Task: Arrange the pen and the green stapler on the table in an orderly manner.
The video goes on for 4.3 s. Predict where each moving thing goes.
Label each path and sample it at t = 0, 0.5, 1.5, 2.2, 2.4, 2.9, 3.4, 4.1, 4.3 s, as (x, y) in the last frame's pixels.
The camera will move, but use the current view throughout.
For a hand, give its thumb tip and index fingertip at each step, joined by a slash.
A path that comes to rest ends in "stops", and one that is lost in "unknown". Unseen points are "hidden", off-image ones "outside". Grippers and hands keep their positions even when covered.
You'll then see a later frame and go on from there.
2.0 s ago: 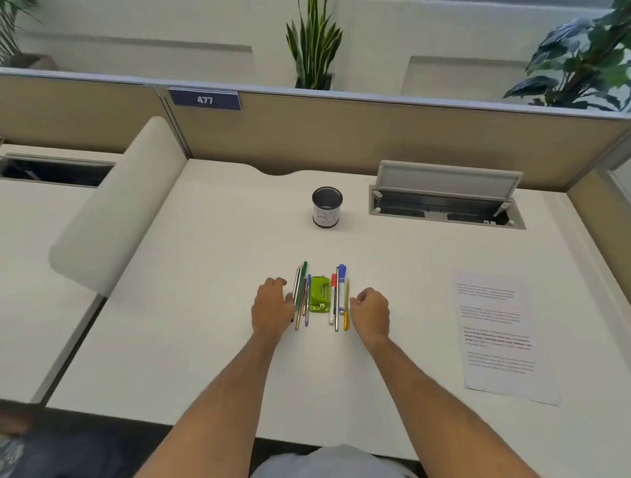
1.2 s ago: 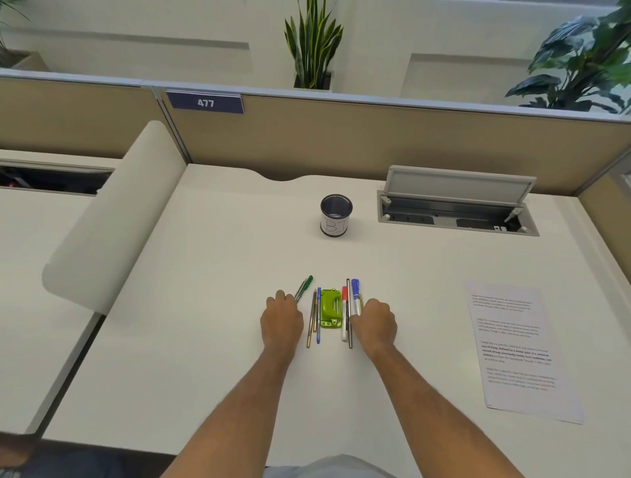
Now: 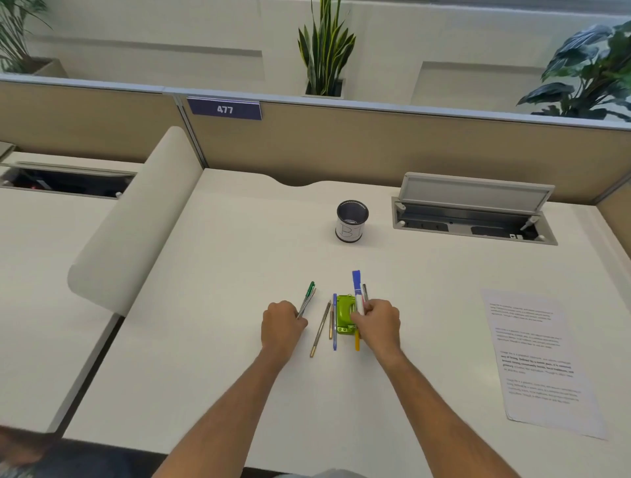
green pen and silver pen bunch: (305, 305) (215, 321) stops
blue marker and yellow pen bunch: (359, 307) (248, 321) (223, 326) stops
blue pen and pencils bunch: (330, 322) (330, 322) (330, 322) (330, 322) (331, 320) (330, 314) (328, 312) (323, 314) (314, 315)
red marker and black pencil bunch: (366, 294) (366, 294) (366, 294) (362, 313) (365, 319) (367, 315) (371, 316) (381, 334) (374, 331)
left hand: (297, 326)/(292, 331) (216, 329)/(210, 335) (211, 323)/(204, 325) (316, 326)/(306, 320) (335, 330)/(318, 323) (324, 328)/(322, 330) (317, 333)/(320, 336) (310, 329)/(312, 333) (313, 330)/(314, 336)
right hand: (354, 317)/(363, 323) (244, 329)/(250, 329) (211, 329)/(232, 333) (369, 336)/(367, 341) (379, 334)/(380, 334) (371, 334)/(377, 334) (377, 334)/(378, 332) (379, 352)/(385, 356) (375, 350)/(377, 354)

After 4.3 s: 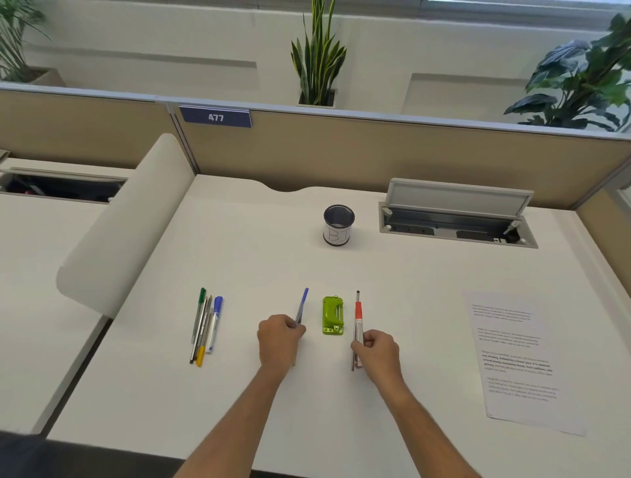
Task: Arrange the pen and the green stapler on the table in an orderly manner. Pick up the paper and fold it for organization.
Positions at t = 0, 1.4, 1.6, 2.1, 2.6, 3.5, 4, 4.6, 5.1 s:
blue pen and pencils bunch: (300, 315) (185, 320) (190, 324) (192, 319) (192, 313) stops
red marker and black pencil bunch: (358, 330) (227, 321) (224, 323) stops
left hand: (298, 330)/(299, 335) (181, 321)/(177, 325) (187, 324)/(181, 326) (185, 319)/(188, 318) (270, 323)/(274, 325) (329, 337)/(330, 314) (366, 335)/(367, 317) (481, 352)/(473, 338) (508, 372)/(481, 341)
right hand: (358, 349)/(360, 352) (214, 335)/(222, 333) (208, 336)/(222, 331) (219, 323)/(227, 332) (279, 328)/(275, 336) (335, 347)/(345, 321) (390, 357)/(397, 337) (536, 374)/(540, 366) (555, 380)/(572, 375)

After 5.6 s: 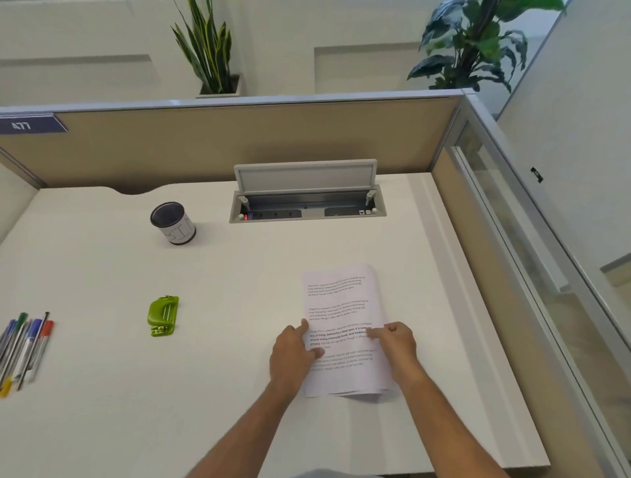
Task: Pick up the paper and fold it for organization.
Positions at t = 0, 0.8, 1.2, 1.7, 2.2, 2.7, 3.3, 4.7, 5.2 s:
printed paper sheets: (344, 331) (353, 303) (357, 323) (343, 313) (344, 327) (345, 344) (343, 320) (343, 338) (359, 308)
left hand: (322, 348)/(305, 319) (325, 315)/(325, 304) (316, 332)/(315, 340) (320, 329)/(317, 332) (281, 327)/(307, 317) (274, 343)/(280, 334) (282, 319)/(276, 315) (306, 323)/(322, 320) (309, 318)/(309, 300)
right hand: (366, 333)/(381, 336) (371, 324)/(371, 311) (356, 336)/(355, 332) (359, 328)/(356, 330) (395, 326)/(430, 291) (403, 358)/(388, 342) (390, 336)/(395, 329) (370, 343)/(354, 332) (387, 322)/(385, 318)

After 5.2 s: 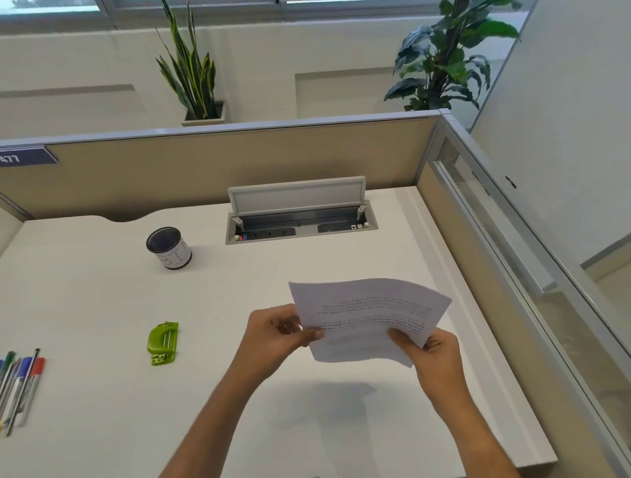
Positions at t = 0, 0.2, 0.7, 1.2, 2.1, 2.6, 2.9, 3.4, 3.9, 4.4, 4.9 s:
printed paper sheets: (365, 319) (369, 308) (366, 320) (379, 333) (363, 343) (369, 326) (366, 349) (354, 346) (312, 334) (244, 352) (203, 358)
left hand: (319, 332)/(319, 314) (323, 319)/(318, 312) (327, 331)/(320, 331) (329, 341)/(329, 336) (348, 335)/(352, 333) (300, 327)/(300, 321) (308, 351)/(309, 344) (312, 327)/(318, 330) (212, 329)/(208, 319) (149, 368)/(148, 365) (132, 363)/(131, 353)
right hand: (394, 331)/(392, 327) (395, 323)/(394, 326) (382, 339)/(383, 341) (390, 346)/(392, 338) (404, 339)/(392, 334) (422, 338)/(421, 328) (408, 353)/(408, 345) (393, 343)/(377, 335) (350, 329)/(343, 331) (280, 349)/(273, 337) (237, 354)/(227, 342)

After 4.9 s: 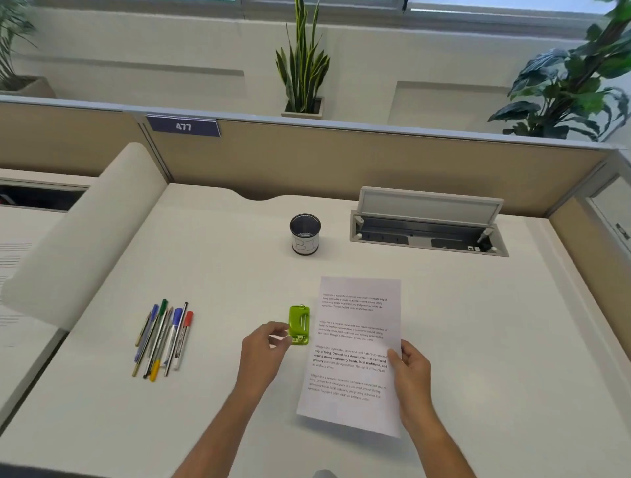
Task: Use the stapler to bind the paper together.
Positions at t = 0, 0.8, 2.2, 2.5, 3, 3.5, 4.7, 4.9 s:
printed paper sheets: (355, 351) (340, 335) (333, 336) stops
left hand: (288, 339)/(289, 330) (300, 334)/(290, 308) (294, 317)/(288, 318) (294, 316)/(288, 319) (292, 320)/(283, 323) (289, 322)/(284, 321) (288, 321)/(277, 323) (289, 319)/(278, 321)
right hand: (390, 356)/(382, 342) (372, 336)/(363, 327) (362, 331)/(374, 308) (362, 331)/(373, 309) (362, 332)/(372, 309) (362, 331)/(372, 308) (362, 332)/(372, 309) (361, 332)/(369, 314)

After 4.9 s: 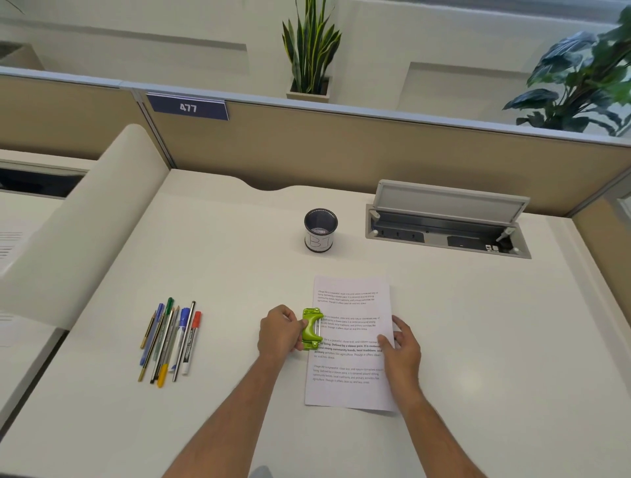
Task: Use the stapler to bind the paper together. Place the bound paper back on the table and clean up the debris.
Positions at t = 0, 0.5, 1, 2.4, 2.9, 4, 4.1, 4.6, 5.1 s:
printed paper sheets: (350, 342) (357, 339) (395, 340) (429, 375) (455, 396) (445, 380) (441, 385) (451, 369) (466, 403)
left hand: (305, 323)/(294, 325) (308, 322)/(302, 320) (356, 327)/(345, 315) (391, 375)/(393, 369) (428, 386)/(424, 387) (392, 384)/(400, 385) (393, 382)/(401, 381) (410, 386)/(405, 382) (416, 376)/(417, 372)
right hand: (381, 338)/(390, 319) (389, 336)/(389, 329) (431, 349)/(435, 341) (458, 404)/(460, 390) (516, 395)/(508, 376) (497, 416)/(497, 408) (491, 421)/(491, 415) (479, 421)/(473, 409) (505, 423)/(498, 404)

